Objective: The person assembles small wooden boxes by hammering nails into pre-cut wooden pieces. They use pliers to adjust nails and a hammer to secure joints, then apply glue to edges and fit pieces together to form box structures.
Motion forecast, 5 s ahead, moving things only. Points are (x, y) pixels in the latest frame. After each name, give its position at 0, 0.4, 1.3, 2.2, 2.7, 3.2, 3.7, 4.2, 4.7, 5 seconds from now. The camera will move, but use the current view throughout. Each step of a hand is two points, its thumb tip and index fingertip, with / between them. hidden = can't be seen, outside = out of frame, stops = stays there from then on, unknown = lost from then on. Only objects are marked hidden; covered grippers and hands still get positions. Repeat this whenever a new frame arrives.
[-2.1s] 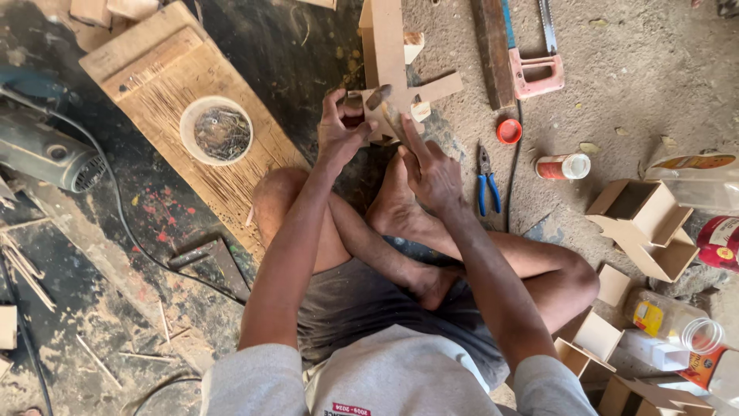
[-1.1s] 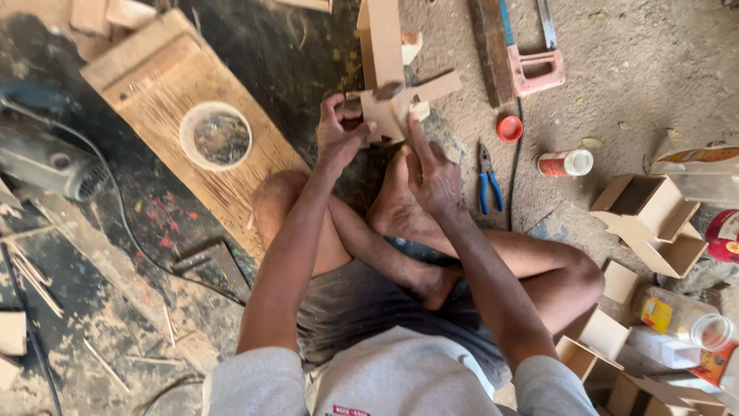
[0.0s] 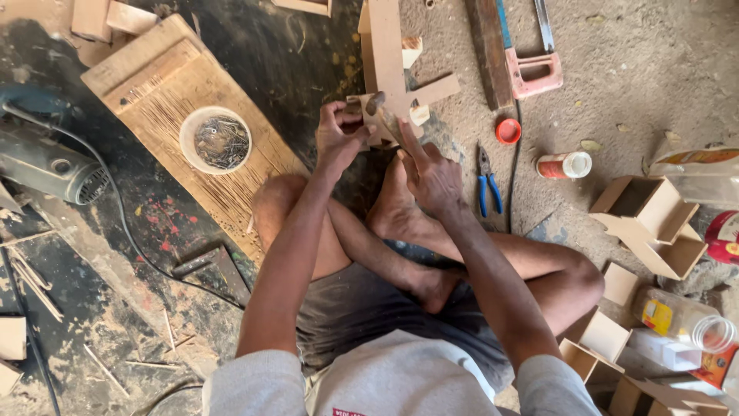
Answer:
small hammer with wooden handle: (394, 128) (401, 129) (445, 134) (446, 178) (440, 178) (451, 178) stops
wooden two-compartment box: (383, 67) (383, 71) (386, 71) outside (377, 27) stops
wooden two-compartment box: (592, 355) (592, 355) (592, 355) (592, 355) (592, 355) (592, 355) (546, 349) (583, 356) (583, 281) (524, 253)
small square wooden panel: (604, 336) (604, 336) (604, 336) (604, 336) (604, 336) (604, 336) (566, 319) (606, 332) (565, 265) (503, 244)
left hand: (374, 124)/(346, 101) (376, 123)/(347, 101) (376, 141)/(337, 102) (372, 56)/outside (355, 116)/(350, 69) (305, 140)/(299, 116) (298, 137)/(294, 112) (310, 137)/(308, 112) (402, 192)/(398, 164) (426, 213)/(438, 188)
right hand: (405, 155)/(406, 121) (402, 158)/(403, 123) (440, 163)/(460, 133) (440, 187)/(441, 186) (424, 181)/(432, 180) (510, 272)/(538, 263) (503, 333)/(568, 366) (538, 355)/(611, 374) (539, 315)/(619, 265) (513, 282)/(549, 201)

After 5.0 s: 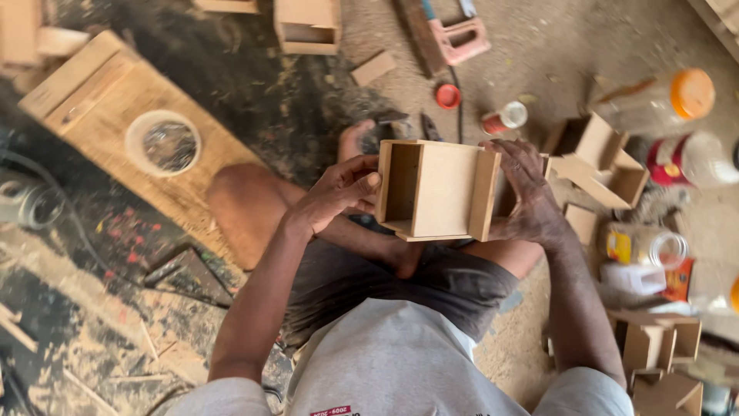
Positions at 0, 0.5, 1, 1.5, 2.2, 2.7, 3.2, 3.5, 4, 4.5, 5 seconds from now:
wooden two-compartment box: (307, 18) (307, 18) (307, 18) (307, 18) (307, 18) outside (310, 1) stops
wooden two-compartment box: (462, 191) (394, 147) (333, 86) (328, 109) (330, 111) (336, 69) (328, 115) (314, 121) (324, 108) (322, 108) (310, 115)
small square wooden panel: (446, 190) (366, 173) (318, 120) (310, 133) (318, 144) (326, 99) (320, 146) (311, 136) (314, 133) (313, 145) (298, 152)
left hand: (374, 176)/(389, 158) (351, 181)/(348, 158) (309, 142)/(294, 125) (298, 153)/(295, 144) (308, 143)/(297, 149) (314, 113)/(294, 115) (317, 181)/(310, 168) (320, 177)/(308, 174) (310, 167)/(289, 159) (312, 154)/(292, 160) (304, 200)/(297, 180)
right hand: (472, 232)/(486, 148) (433, 189)/(412, 102) (414, 183)/(436, 140) (416, 197)/(429, 167) (409, 196)/(416, 174) (407, 196)/(415, 174) (405, 195)/(411, 176) (406, 194)/(412, 175) (406, 195)/(411, 175) (404, 194)/(410, 175) (480, 143)/(510, 124)

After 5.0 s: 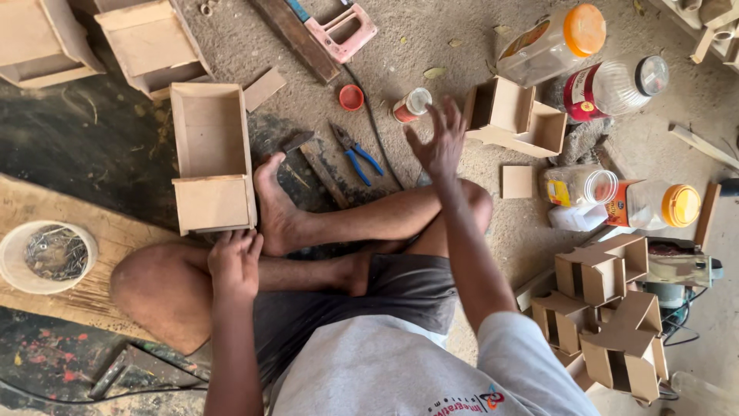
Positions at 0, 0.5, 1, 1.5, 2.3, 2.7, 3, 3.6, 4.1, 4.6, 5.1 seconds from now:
wooden two-compartment box: (214, 157) (214, 157) (214, 157) (214, 157) (224, 148) (224, 146) (227, 145) (209, 159) stops
small square wooden panel: (214, 203) (214, 203) (214, 203) (214, 203) (223, 194) (223, 193) (223, 210) (198, 273) (215, 277) stops
left hand: (245, 239)/(232, 218) (243, 251)/(230, 234) (243, 249)/(232, 235) (245, 249)/(231, 232) (250, 213)/(236, 214) (236, 183)/(238, 180) (239, 197)/(235, 190) (255, 241)/(236, 224) (267, 243)/(245, 225) (263, 250)/(247, 227) (262, 251)/(247, 230)
right hand: (404, 128)/(426, 101) (392, 125)/(409, 98) (390, 133)/(411, 110) (398, 123)/(415, 103) (312, 165)/(313, 126) (248, 154)/(238, 118) (258, 150)/(250, 112) (294, 247)/(285, 201) (292, 273)/(273, 240) (292, 256)/(277, 219) (300, 228)/(284, 204)

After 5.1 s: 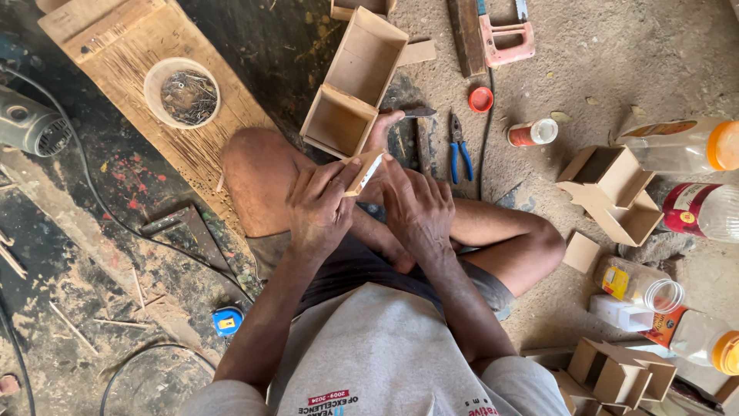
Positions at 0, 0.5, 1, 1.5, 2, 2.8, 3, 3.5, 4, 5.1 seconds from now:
small square wooden panel: (364, 173) (367, 174) (367, 174) (367, 175) (366, 175) (351, 185) (350, 184) (341, 185) stops
left hand: (352, 185)/(356, 160) (350, 186)/(358, 161) (352, 186)/(358, 162) (354, 188)/(361, 163) (359, 186)/(358, 162) (347, 194)/(341, 180) (346, 195)/(340, 181) (338, 195)/(330, 182) stops
right hand: (386, 185)/(392, 155) (380, 189)/(407, 143) (361, 222)/(385, 165) (366, 215)/(394, 151) (346, 267)/(354, 194) (328, 265)/(377, 177) (328, 256)/(376, 175) (347, 227)/(379, 174) (368, 240)/(387, 173) (342, 244)/(390, 170)

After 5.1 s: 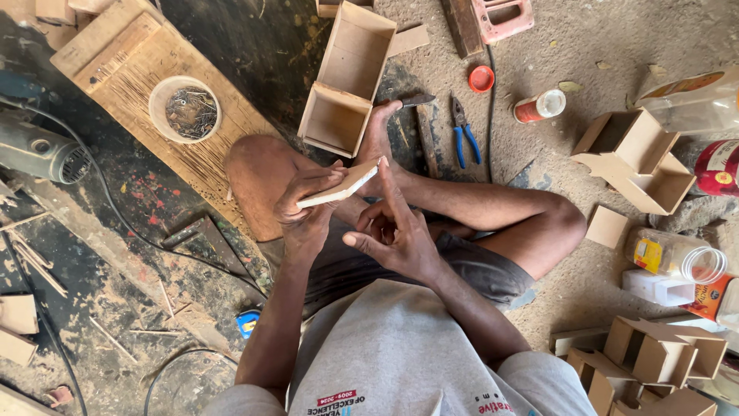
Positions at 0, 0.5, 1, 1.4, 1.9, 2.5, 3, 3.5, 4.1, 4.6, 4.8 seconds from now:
small square wooden panel: (341, 185) (345, 183) (339, 188) (338, 187) (335, 187) (300, 180) (305, 180) (307, 180) (295, 182) (346, 193) (340, 200)
left hand: (341, 192)/(333, 181) (343, 191)/(335, 179) (341, 194)/(333, 181) (338, 194)/(330, 183) (333, 195)/(325, 184) (293, 194)/(283, 177) (300, 190)/(294, 180) (301, 190)/(295, 178) (300, 195)/(289, 179) (331, 203)/(331, 187) (321, 208)/(324, 193)
right hand: (350, 240)/(390, 161) (335, 283)/(361, 186) (346, 232)/(388, 163) (358, 215)/(391, 163) (360, 213)/(394, 158) (517, 122)/(550, 103) (495, 129)/(525, 110) (494, 129)/(521, 107) (517, 126)/(533, 116) (421, 229)/(454, 187) (376, 250)/(404, 201)

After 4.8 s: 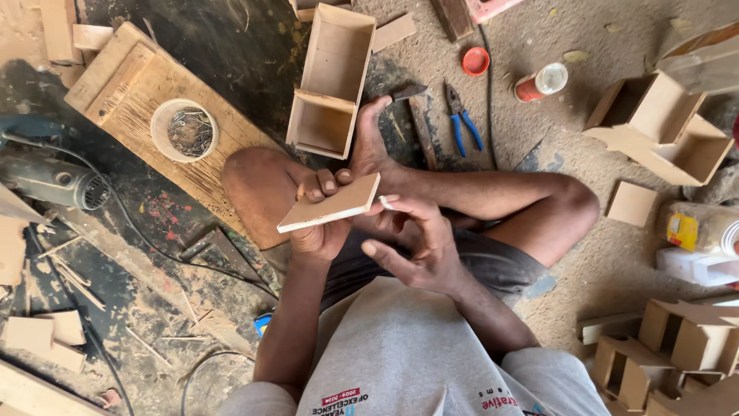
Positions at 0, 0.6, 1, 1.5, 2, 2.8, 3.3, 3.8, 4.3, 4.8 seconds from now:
small square wooden panel: (331, 203) (319, 209) (316, 209) (316, 209) (314, 208) (317, 203) (310, 148) (347, 134) (344, 125) (341, 124)
left hand: (313, 213)/(316, 199) (301, 207)/(304, 205) (300, 213)/(300, 205) (305, 215)/(304, 204) (304, 218)/(302, 204) (316, 210)/(304, 197) (308, 166)/(299, 154) (342, 145)/(341, 138) (342, 137)/(339, 130) (353, 138)/(337, 130)
right hand: (370, 251)/(389, 201) (352, 259)/(370, 196) (349, 248)/(369, 187) (344, 278)/(373, 185) (341, 265)/(388, 178) (344, 241)/(376, 172) (382, 200)/(413, 146) (389, 130)/(421, 82) (382, 116)/(409, 70) (373, 114)/(399, 68)

